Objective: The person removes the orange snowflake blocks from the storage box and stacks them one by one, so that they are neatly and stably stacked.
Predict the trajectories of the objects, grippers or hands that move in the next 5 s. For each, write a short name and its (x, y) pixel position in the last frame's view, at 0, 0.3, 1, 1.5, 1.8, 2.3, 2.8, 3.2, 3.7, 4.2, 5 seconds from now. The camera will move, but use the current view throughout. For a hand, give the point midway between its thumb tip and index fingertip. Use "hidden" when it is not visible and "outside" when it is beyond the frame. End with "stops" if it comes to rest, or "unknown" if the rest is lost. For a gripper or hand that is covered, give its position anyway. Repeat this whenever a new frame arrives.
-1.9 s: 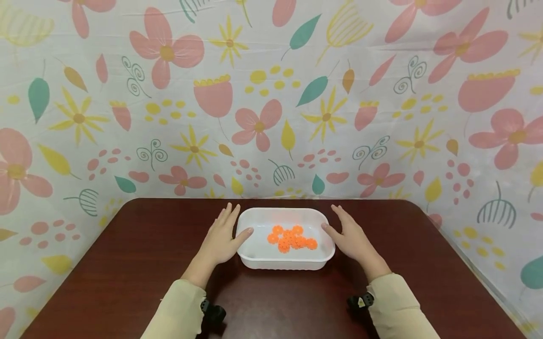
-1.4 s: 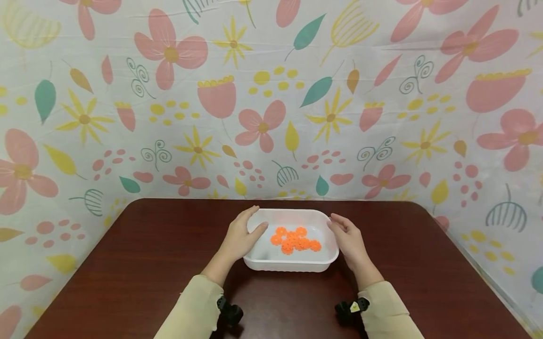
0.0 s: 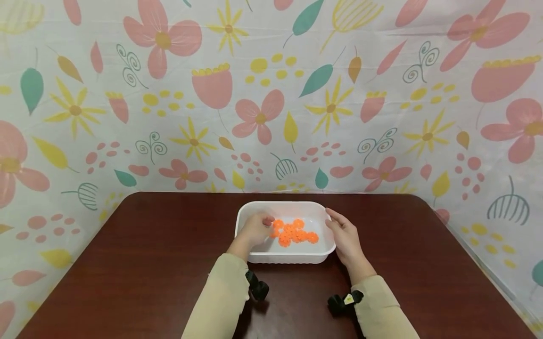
orange snowflake block: (274, 233) (274, 231) (274, 231) (276, 230) (276, 226) (271, 219) (261, 212) (250, 210) (232, 212) (223, 219) (211, 226)
left hand: (283, 225) (282, 231) (282, 233) (283, 228) (283, 222) (280, 215) (269, 208) (257, 207) (239, 209) (229, 216) (216, 223)

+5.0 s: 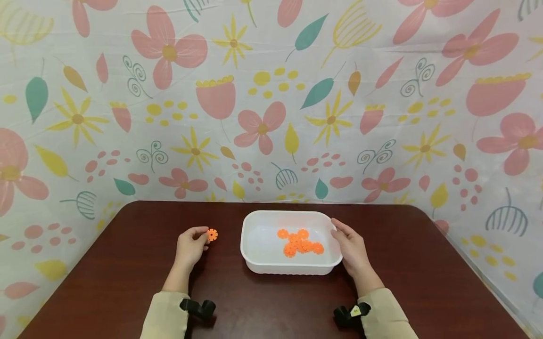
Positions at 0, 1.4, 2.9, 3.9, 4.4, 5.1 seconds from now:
left hand: (216, 232) (209, 238) (230, 221) (262, 221) (273, 224) (279, 224)

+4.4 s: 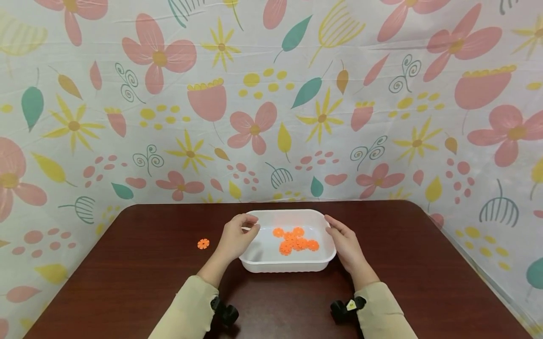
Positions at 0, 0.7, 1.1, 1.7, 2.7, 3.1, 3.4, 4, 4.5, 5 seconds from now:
orange snowflake block: hidden hidden hidden hidden (281, 240) (281, 237) (282, 233) (281, 227) (280, 225) (270, 221)
left hand: (267, 223) (273, 222) (287, 224) (291, 237) (289, 244) (288, 239) (289, 234) (290, 225) (290, 223) (279, 219)

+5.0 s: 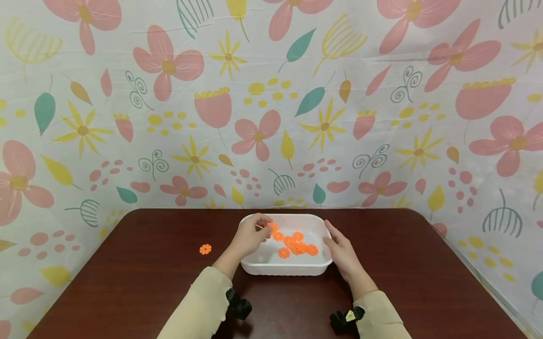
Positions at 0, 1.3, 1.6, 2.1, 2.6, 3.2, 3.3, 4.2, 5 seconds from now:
orange snowflake block: (272, 227) (238, 218) (232, 223) (219, 229) (205, 234) (200, 240) (200, 241) (205, 245) (205, 247)
left hand: (281, 225) (247, 217) (240, 221) (226, 227) (211, 231) (206, 237) (206, 237) (210, 241) (208, 242)

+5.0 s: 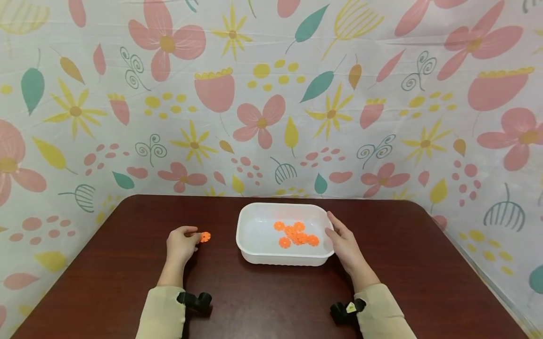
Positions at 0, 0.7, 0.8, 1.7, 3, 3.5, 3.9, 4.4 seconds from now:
left hand: (207, 231) (211, 217) (215, 214) (259, 213) (295, 224) (294, 233) (294, 241) (294, 245)

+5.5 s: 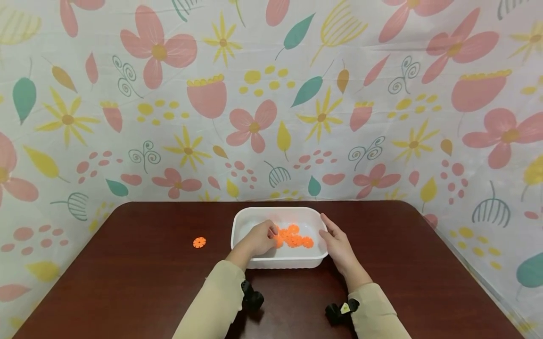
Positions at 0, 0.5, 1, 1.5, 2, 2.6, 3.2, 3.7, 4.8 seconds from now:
orange snowflake block: (278, 240) (272, 225) (259, 216) (245, 215) (235, 216) (226, 217) (214, 222) (202, 226) (198, 238)
left hand: (284, 238) (279, 225) (266, 215) (253, 213) (241, 215) (233, 215) (221, 221) (208, 224) (203, 233)

